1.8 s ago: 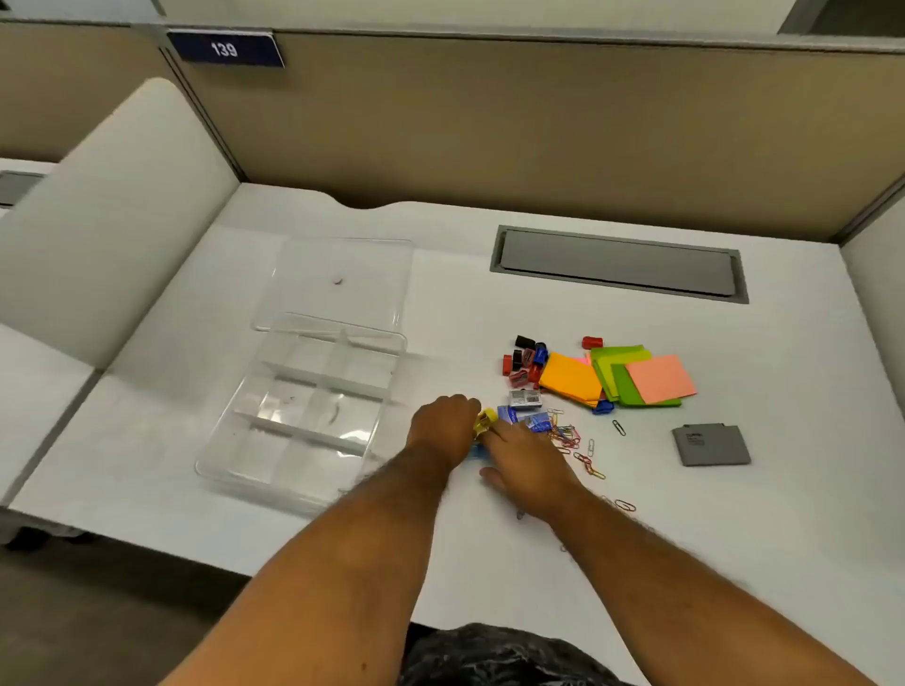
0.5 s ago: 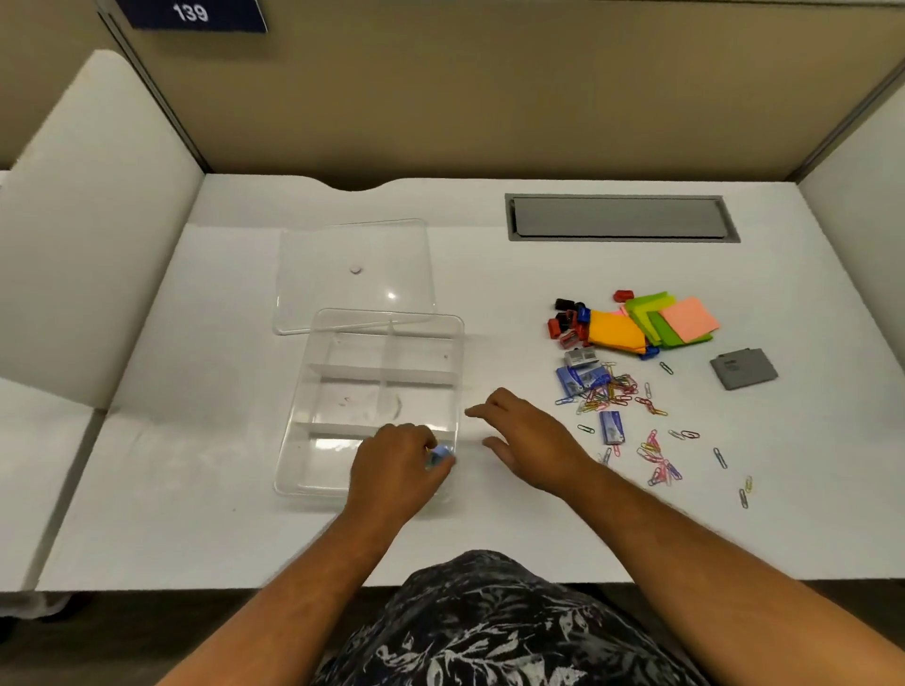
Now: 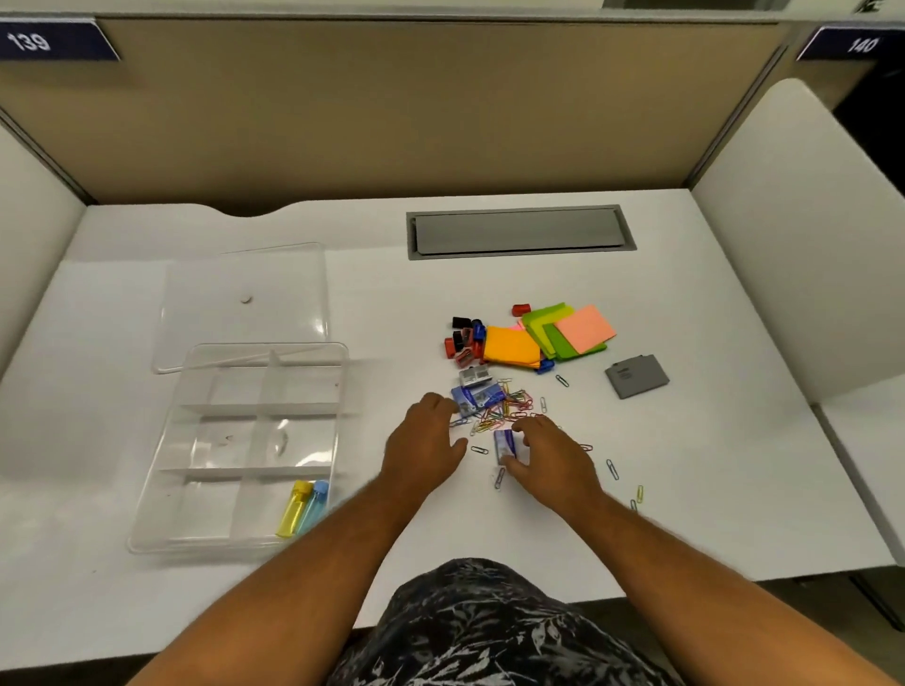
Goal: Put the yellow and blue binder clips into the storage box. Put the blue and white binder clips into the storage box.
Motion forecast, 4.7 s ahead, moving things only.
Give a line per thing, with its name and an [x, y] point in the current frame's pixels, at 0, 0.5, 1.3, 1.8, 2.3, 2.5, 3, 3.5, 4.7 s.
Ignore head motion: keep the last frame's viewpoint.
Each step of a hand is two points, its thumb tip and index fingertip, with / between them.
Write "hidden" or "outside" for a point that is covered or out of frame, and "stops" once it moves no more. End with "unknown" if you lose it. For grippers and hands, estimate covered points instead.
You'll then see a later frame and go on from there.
small blue and white packet: [506, 446] [508, 435] [312, 421] [316, 427] stops
small blue and white packet: [462, 400] [463, 402] [285, 441] [292, 446] stops
small blue and white packet: [488, 395] [488, 395] [488, 395] [488, 395] [482, 400] [489, 397] [479, 393] [326, 420] [319, 423]
small grey and white box: [474, 375] [474, 375] [474, 375] [474, 375] [474, 375] [474, 377] [439, 379] [281, 444] [279, 435]
left hand: [466, 436]/[457, 406] [478, 414]/[456, 377] [294, 439]/[255, 405] [307, 440]/[268, 403] [421, 404]/[409, 370] [468, 391]/[460, 363] [444, 380]/[433, 363] [278, 448]/[275, 430] [428, 382]/[424, 357]
right hand: [499, 448]/[512, 431] [501, 443]/[503, 423] [310, 430]/[307, 418] [307, 430]/[309, 411] [464, 406]/[476, 383] [478, 405]/[496, 387] [478, 400]/[488, 390] [323, 429]/[328, 413] [474, 390]/[472, 366]

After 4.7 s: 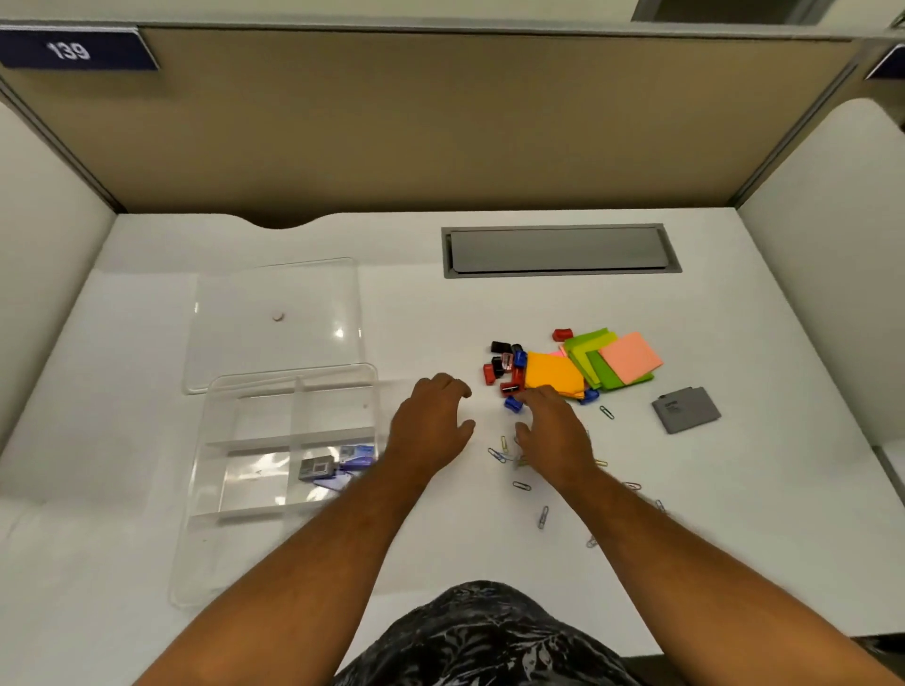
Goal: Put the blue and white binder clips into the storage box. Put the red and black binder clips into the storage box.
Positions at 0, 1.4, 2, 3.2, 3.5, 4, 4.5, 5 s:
bunch of red and black clips: [495, 371] [498, 364] [490, 371] [323, 418] stops
bunch of red and blue clips: [512, 397] [530, 391] [520, 380] [349, 415] stops
black and red clips: hidden hidden [505, 354] [504, 357] [504, 358] [490, 369] [409, 366] [340, 401]
blue and black clips: [512, 352] [512, 352] [512, 352] [512, 352] [518, 357] [511, 353] [474, 358] [358, 403]
left hand: [474, 416]/[469, 388] [493, 374]/[499, 350] [491, 367]/[490, 352] [449, 373]/[445, 354] [507, 359]/[507, 334] [486, 367]/[491, 360] [409, 369]/[413, 358] [353, 401]/[336, 380]
right hand: [518, 424]/[516, 397] [521, 393]/[525, 378] [508, 380]/[514, 365] [491, 375]/[498, 361] [519, 369]/[526, 339] [510, 358]/[510, 343] [468, 366]/[463, 350] [363, 409]/[362, 372]

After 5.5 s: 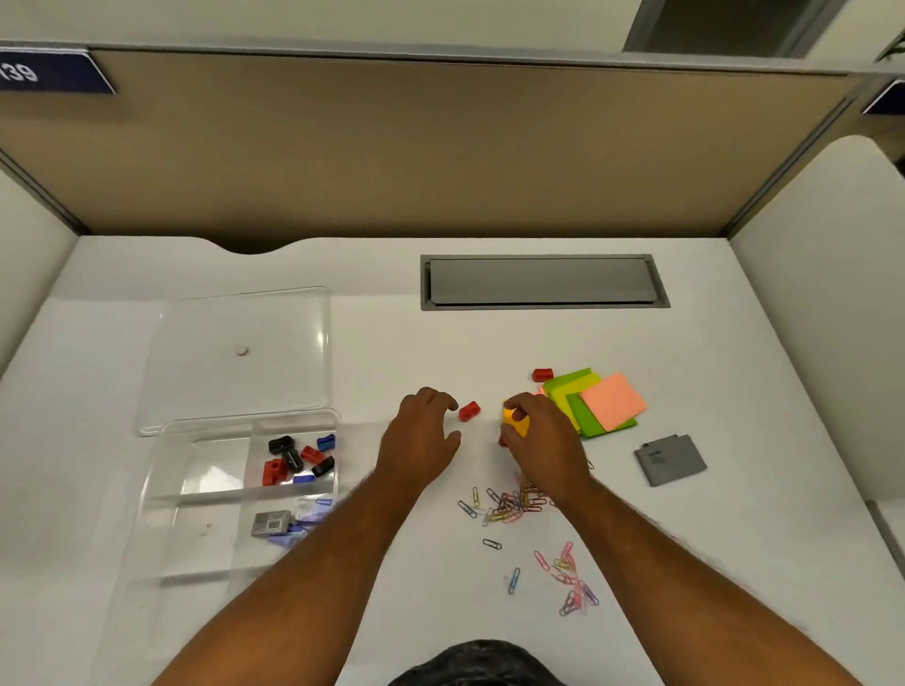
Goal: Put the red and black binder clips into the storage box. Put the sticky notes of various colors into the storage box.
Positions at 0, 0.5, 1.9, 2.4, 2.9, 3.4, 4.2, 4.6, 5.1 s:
dark red clips: [503, 439] [503, 439] [503, 439] [509, 430] [504, 428] [498, 447] [265, 461] hidden hidden
small blue clip: [573, 442] [573, 442] [573, 442] [573, 442] [573, 442] [566, 448] [327, 450] [318, 448] [308, 445]
orange and yellow sticky note pad: [516, 420] [516, 420] [516, 420] [540, 403] [592, 391] stops
left hand: [459, 429]/[455, 403] [474, 403]/[474, 398] [465, 460]/[463, 434] [520, 439]/[510, 424] [517, 436]/[511, 425] [513, 452]/[507, 443] [277, 463]/[263, 447] [330, 466]/[316, 434] [532, 436]/[524, 416]
right hand: [506, 427]/[506, 408] [552, 377]/[544, 371] [538, 455]/[536, 428] [555, 424]/[551, 424] [606, 397]/[607, 393] [573, 450]/[565, 440] [312, 470]/[315, 447] [397, 470]/[405, 452] [589, 428]/[596, 417]

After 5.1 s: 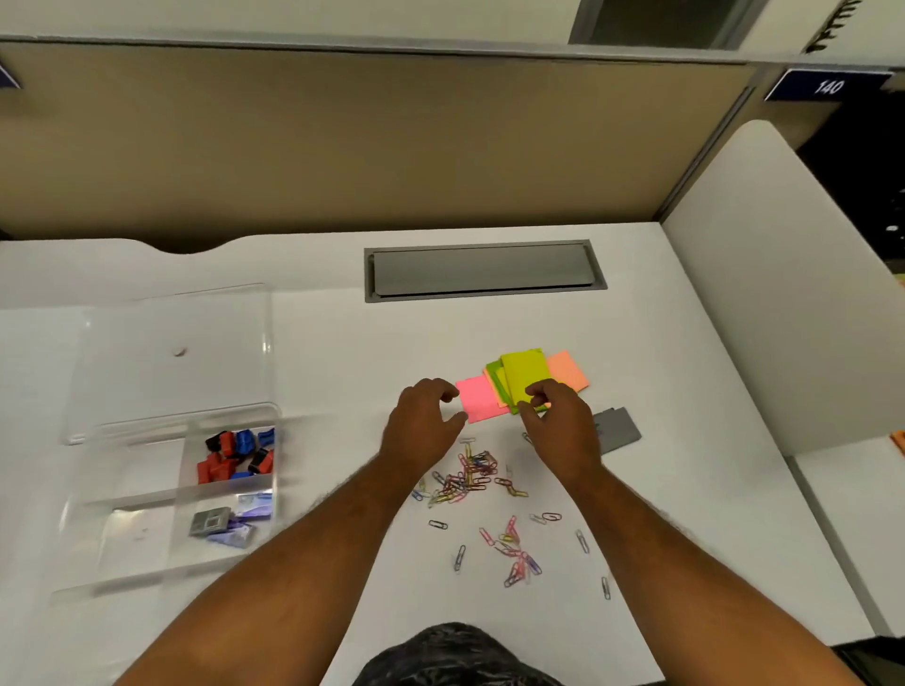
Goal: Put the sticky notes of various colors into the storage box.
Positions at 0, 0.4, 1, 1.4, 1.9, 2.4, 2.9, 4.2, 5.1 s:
orange and yellow sticky note pad: [526, 373] [527, 375] [471, 389] [455, 410] [382, 426] [154, 490] outside [59, 608] [103, 645]
salmon sticky note pad: [567, 371] [567, 371] [542, 380] [557, 397] [454, 404] [224, 533] [132, 598] outside outside
green sticky note pad: hidden hidden [527, 393] [525, 396] [426, 368] [187, 486] [51, 593] [90, 601] [128, 622]
left hand: [468, 416]/[460, 397] [501, 390]/[500, 382] [472, 394]/[469, 392] [456, 414]/[451, 406] [373, 433]/[371, 425] [144, 505]/[156, 489] outside outside/[12, 616] [39, 640]/[7, 657]
right hand: [524, 405]/[530, 394] [537, 393]/[551, 374] [567, 387]/[547, 362] [561, 388]/[559, 381] [463, 388]/[459, 390] [241, 530]/[238, 483] [168, 570]/[142, 550] [88, 609]/[68, 579] [115, 623]/[114, 594]

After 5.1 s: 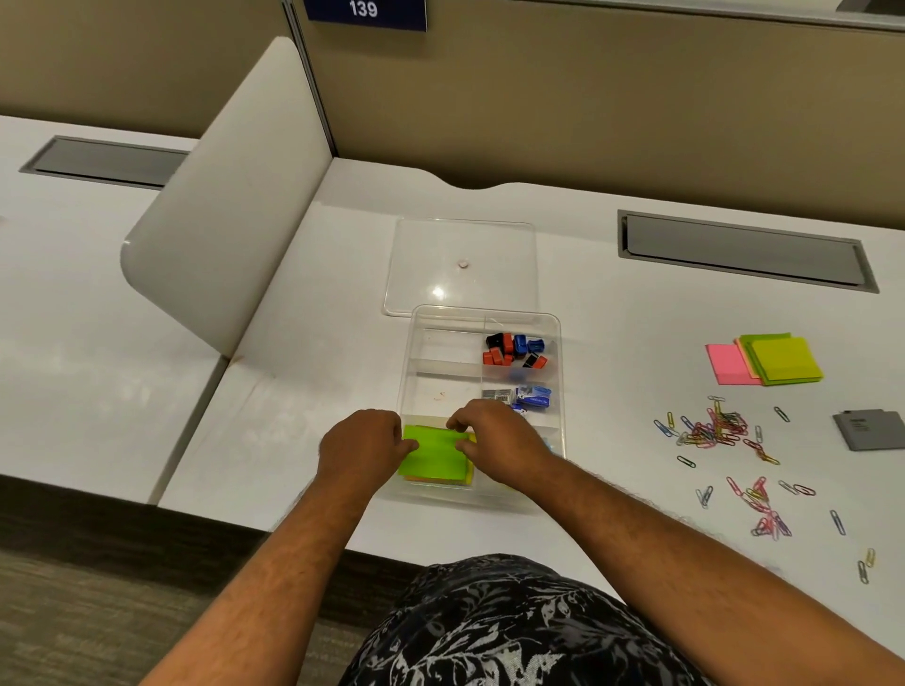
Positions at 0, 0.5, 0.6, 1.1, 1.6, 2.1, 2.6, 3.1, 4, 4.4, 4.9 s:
yellow sticky note pad: [785, 358] [785, 358] [785, 358] [785, 358] [785, 358] [785, 358] [798, 350] [715, 363] [698, 364] [554, 403] [432, 441]
green and yellow sticky note pad: [752, 354] [752, 354] [752, 354] [752, 354] [752, 354] [762, 350] [834, 332] [772, 354] [761, 333] [614, 372] [503, 393]
left hand: [416, 434]/[393, 439] [402, 437]/[405, 427] [402, 436]/[403, 426] [545, 387]/[533, 378] [760, 362]/[747, 345] [767, 370]/[752, 348] [792, 352]/[773, 342] [702, 362]/[692, 354] [675, 367]/[668, 351] [529, 407]/[526, 388] [414, 424]/[410, 430]
right hand: [457, 442]/[449, 423] [468, 451]/[460, 425] [467, 451]/[459, 426] [570, 400]/[567, 386] [788, 374]/[786, 365] [801, 373]/[816, 350] [813, 362]/[813, 353] [794, 383]/[786, 346] [808, 331]/[790, 335] [643, 360]/[612, 370] [524, 388]/[517, 382]

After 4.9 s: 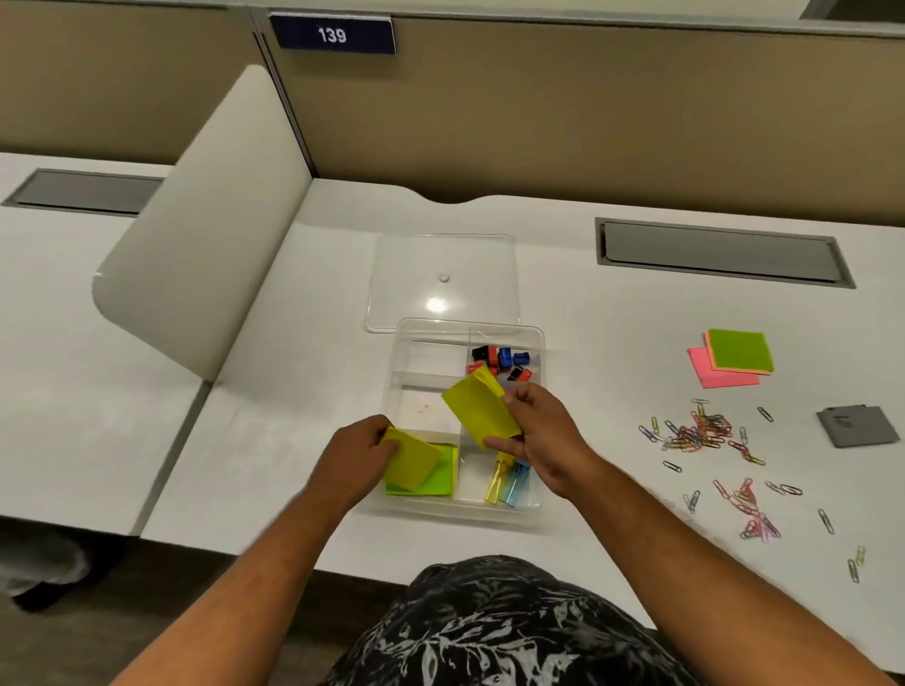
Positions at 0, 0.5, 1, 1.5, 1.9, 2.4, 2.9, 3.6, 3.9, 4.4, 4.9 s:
yellow sticky note pad: [410, 460] [408, 470] [403, 484] [403, 484] hidden hidden hidden hidden hidden hidden hidden
green and yellow sticky note pad: [482, 407] [455, 416] [404, 443] [425, 464] [437, 473] [417, 470] stops
green and peach sticky note pad: [740, 351] [740, 351] [740, 351] [740, 351] [740, 351] [740, 351] [740, 351] [752, 336] [692, 327] [587, 357] [420, 446]
pink sticky note pad: [714, 371] [714, 371] [714, 371] [714, 371] [714, 371] [714, 371] [714, 371] [714, 371] [714, 368] [710, 345] [524, 413]
left hand: [393, 443]/[390, 449] [403, 445]/[400, 444] [353, 428]/[376, 421] [395, 448]/[416, 441] [424, 444]/[440, 433] [621, 379]/[620, 360] [731, 360]/[721, 335] [724, 329]/[720, 335] [672, 324]/[670, 327] [553, 366]/[554, 333] [387, 431]/[394, 426]
right hand: [502, 401]/[494, 396] [472, 410]/[471, 405] [412, 471]/[415, 458] [451, 449]/[449, 442] [483, 450]/[479, 439] [641, 399]/[639, 391] [770, 365]/[771, 352] [767, 370]/[771, 344] [733, 388]/[738, 352] [723, 360]/[731, 362] [544, 397]/[536, 393]

